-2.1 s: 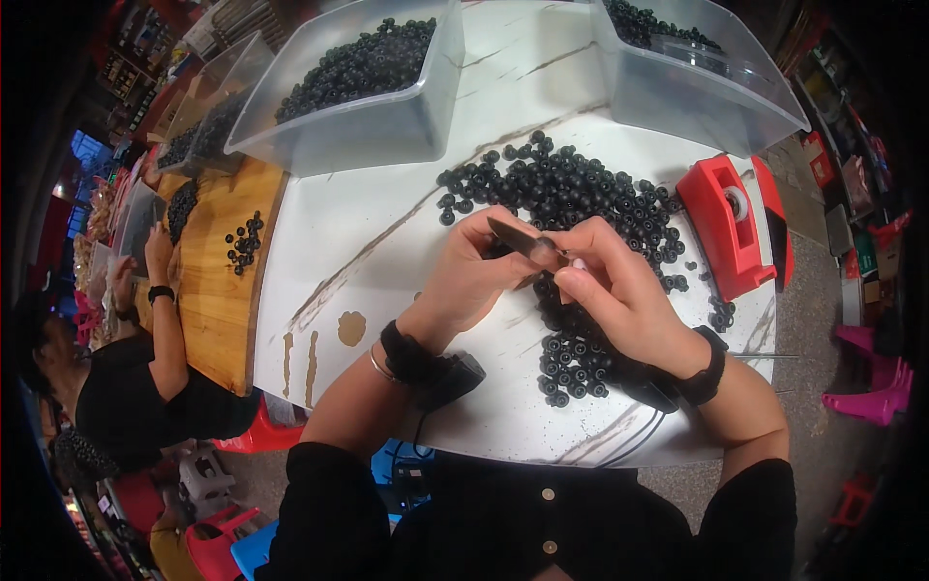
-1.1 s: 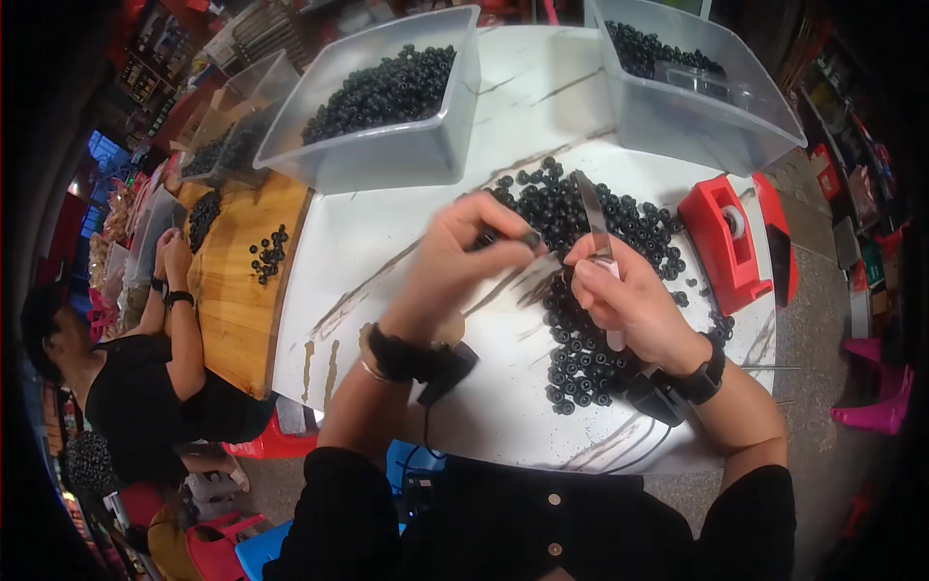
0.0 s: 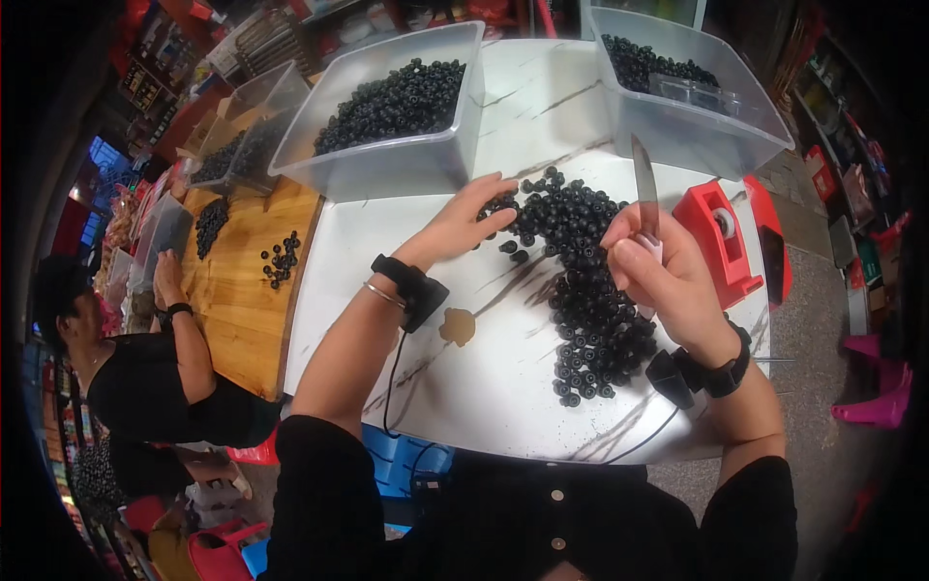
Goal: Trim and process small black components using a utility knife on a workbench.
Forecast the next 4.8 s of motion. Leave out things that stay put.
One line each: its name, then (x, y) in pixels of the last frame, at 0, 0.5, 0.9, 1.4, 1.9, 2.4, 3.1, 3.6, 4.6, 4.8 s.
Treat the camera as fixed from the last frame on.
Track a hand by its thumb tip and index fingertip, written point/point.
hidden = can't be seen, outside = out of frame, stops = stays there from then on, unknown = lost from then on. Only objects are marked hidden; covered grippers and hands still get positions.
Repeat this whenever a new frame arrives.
small knife with pale pink handle: (649, 225) (664, 217) (666, 223) (667, 280) (652, 295) (630, 282) (596, 281) (588, 308) (610, 311) (612, 307)
small round black component: hidden hidden hidden (537, 332) (588, 342) (601, 313) (578, 296) (582, 299) (581, 327) (580, 328)
left hand: (512, 217)/(512, 187) (556, 254)/(552, 225) (526, 316)/(526, 273) (529, 342)/(532, 325) (582, 352)/(576, 337) (596, 328)/(603, 305) (573, 309)/(585, 283) (576, 306)/(576, 291) (575, 340)/(575, 325) (572, 339)/(572, 323)
right hand: (619, 246)/(608, 243) (635, 226)/(622, 225) (639, 236)/(625, 236) (652, 295)/(644, 297) (628, 317)/(629, 314) (609, 297)/(613, 305) (619, 299)/(596, 293) (596, 324)/(592, 302) (588, 333)/(587, 321) (591, 330)/(589, 321)

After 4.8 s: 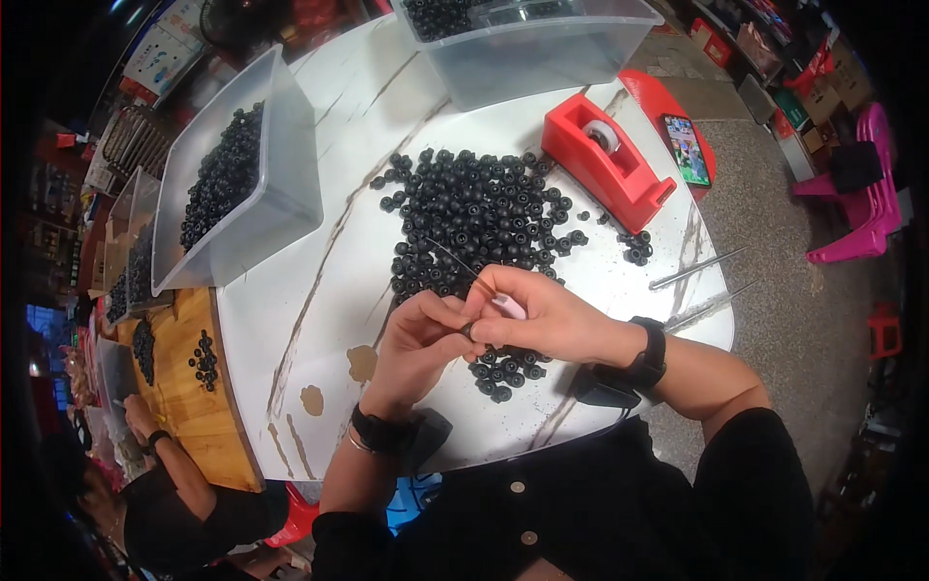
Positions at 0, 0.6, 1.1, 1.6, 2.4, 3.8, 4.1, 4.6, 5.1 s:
small knife with pale pink handle: (493, 295) (495, 293) (497, 289) (492, 272) (470, 309) (494, 287) (498, 301) (483, 300) (469, 312)
small round black component: (469, 330) (470, 329) (470, 327) (468, 314) (460, 302) (415, 323) (443, 330) hidden hidden
small round black component: hidden hidden hidden hidden hidden (465, 321) (481, 332) (466, 309) (464, 302)
left hand: (470, 341)/(459, 328) (467, 342)/(457, 325) (466, 339)/(456, 321) (464, 322)/(457, 309) (457, 317)/(445, 304) (467, 341)/(453, 320) (491, 352)/(475, 326) (464, 321)/(455, 303) (462, 319)/(451, 306)
right hand: (477, 331)/(475, 319) (480, 330)/(478, 322) (482, 326)/(481, 325) (497, 282)/(480, 309) (486, 324)/(471, 303) (492, 295)/(481, 287) (487, 338)/(499, 325) (493, 314)/(480, 302) (489, 330)/(479, 302)

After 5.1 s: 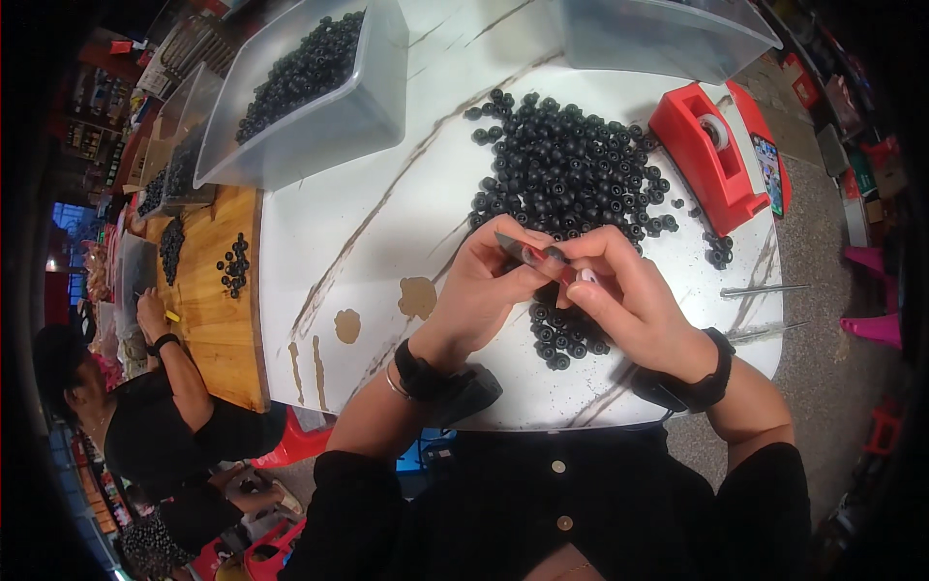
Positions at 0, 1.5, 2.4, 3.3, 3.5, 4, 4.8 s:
small knife with pale pink handle: (556, 266) (603, 236) (602, 244) (597, 253) (605, 251) (560, 266) (562, 263)
small round black component: (553, 254) (509, 252) hidden hidden hidden hidden hidden
small round black component: hidden hidden (510, 271) (561, 283) (560, 279) (552, 252) (548, 259)
left hand: (546, 272)/(538, 255) (497, 226)/(508, 236) (508, 280)/(505, 264) (552, 288)/(553, 277) (552, 287)/(555, 271) (541, 270)/(538, 250) (540, 265)/(533, 255)
right hand: (573, 290)/(567, 258) (584, 262)/(574, 238) (578, 272)/(567, 258) (563, 304)/(583, 288) (573, 281)/(579, 283) (579, 282)/(567, 258) (578, 278)/(564, 261)

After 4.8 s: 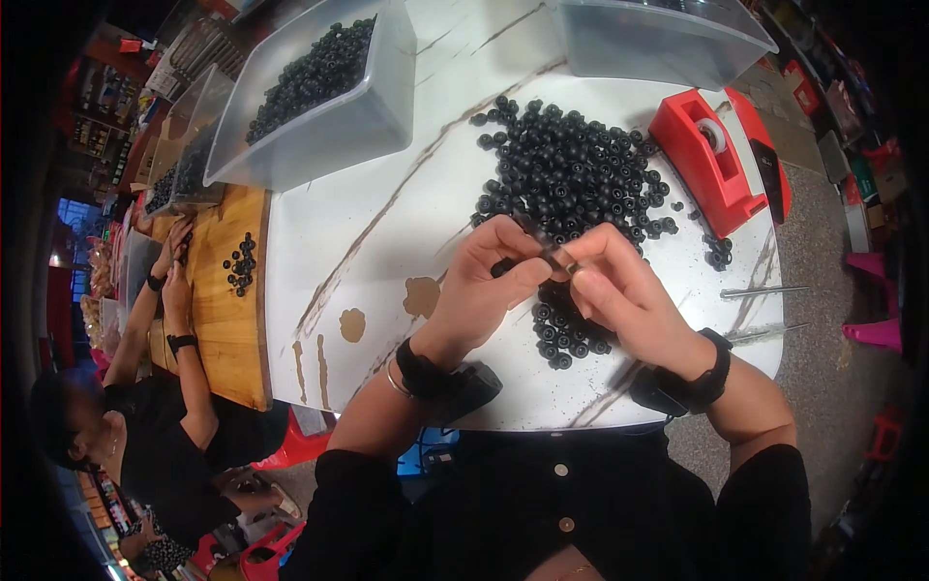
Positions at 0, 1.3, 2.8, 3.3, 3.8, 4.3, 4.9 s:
small knife with pale pink handle: (563, 261) (574, 258) (582, 250) (562, 255) (586, 286) (587, 257) (557, 269)
small round black component: hidden hidden (486, 290) (501, 278) (550, 303) (557, 284) (546, 250)
left hand: (542, 265)/(536, 255) (541, 268)/(537, 257) (480, 292)/(473, 271) (501, 290)/(494, 269) (546, 316)/(550, 288) (551, 296)/(553, 267) (532, 269)/(527, 252)
right hand: (579, 276)/(565, 260) (591, 269)/(565, 243) (591, 265)/(570, 239) (577, 273)/(560, 257) (556, 323)/(560, 295) (563, 296)/(575, 281) (574, 285)/(561, 254)

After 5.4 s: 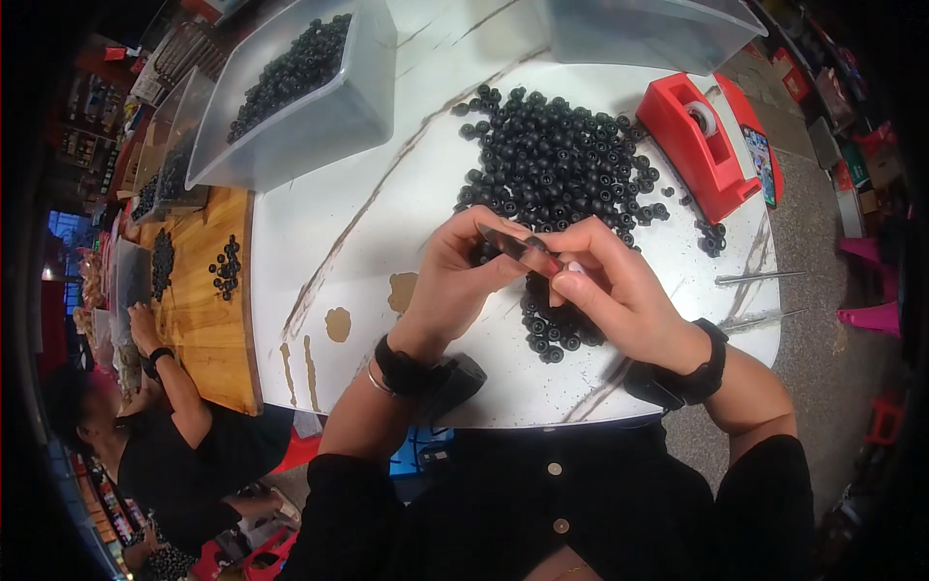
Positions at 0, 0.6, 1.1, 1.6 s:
small knife with pale pink handle: (543, 261) (556, 248) (577, 247) (588, 237)
small round black component: (534, 245) (534, 250) (545, 275) hidden
left hand: (525, 263)/(522, 243) (527, 263)/(521, 249) (537, 288)/(531, 270) (442, 195)/(445, 243)
right hand: (563, 280)/(549, 252) (572, 261)/(553, 254) (562, 276)/(557, 268) (566, 257)/(557, 254)

